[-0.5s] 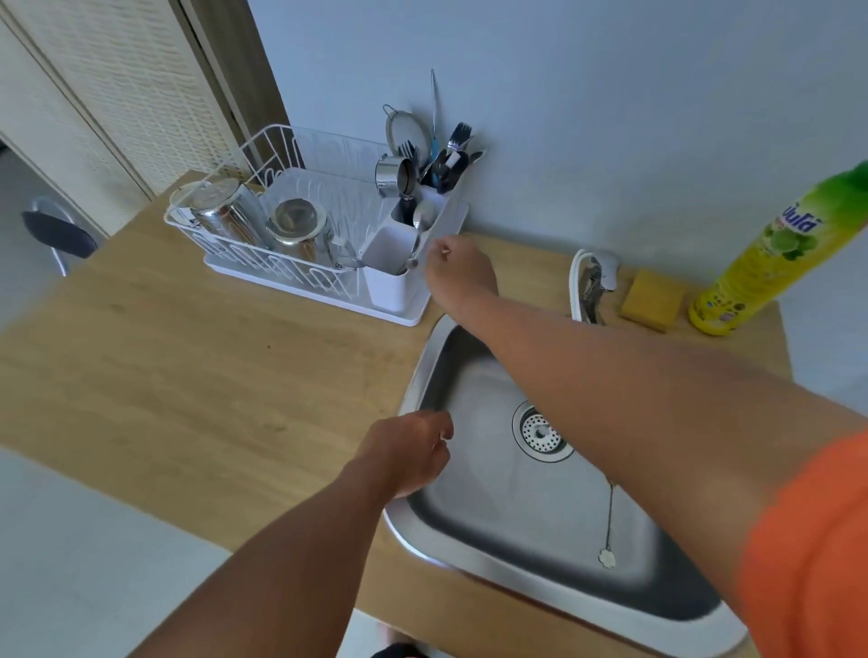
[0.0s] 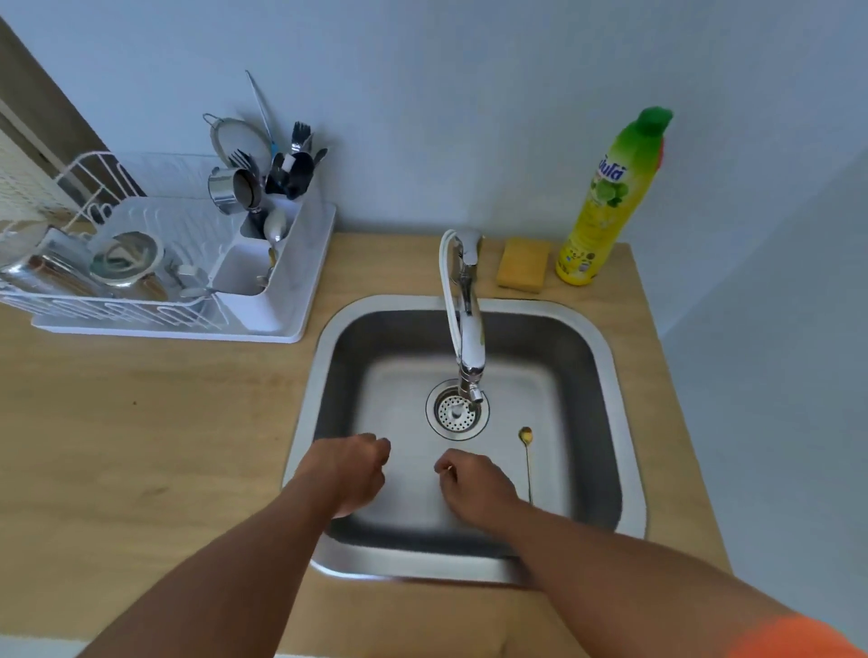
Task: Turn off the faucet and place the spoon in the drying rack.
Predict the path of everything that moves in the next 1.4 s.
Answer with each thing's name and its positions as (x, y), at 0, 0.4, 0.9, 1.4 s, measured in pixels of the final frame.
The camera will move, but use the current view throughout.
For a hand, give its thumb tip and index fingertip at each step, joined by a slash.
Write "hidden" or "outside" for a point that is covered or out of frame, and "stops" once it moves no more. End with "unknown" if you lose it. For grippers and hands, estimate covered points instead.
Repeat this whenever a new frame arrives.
long thin gold spoon: (528, 472) (528, 472) (525, 465) (367, 404)
left hand: (377, 459)/(377, 454) (382, 463)/(385, 449) (311, 432)/(303, 392) (311, 430)/(290, 381)
right hand: (447, 472)/(436, 469) (528, 468)/(534, 468) (532, 483)/(530, 481) (363, 420)/(376, 424)

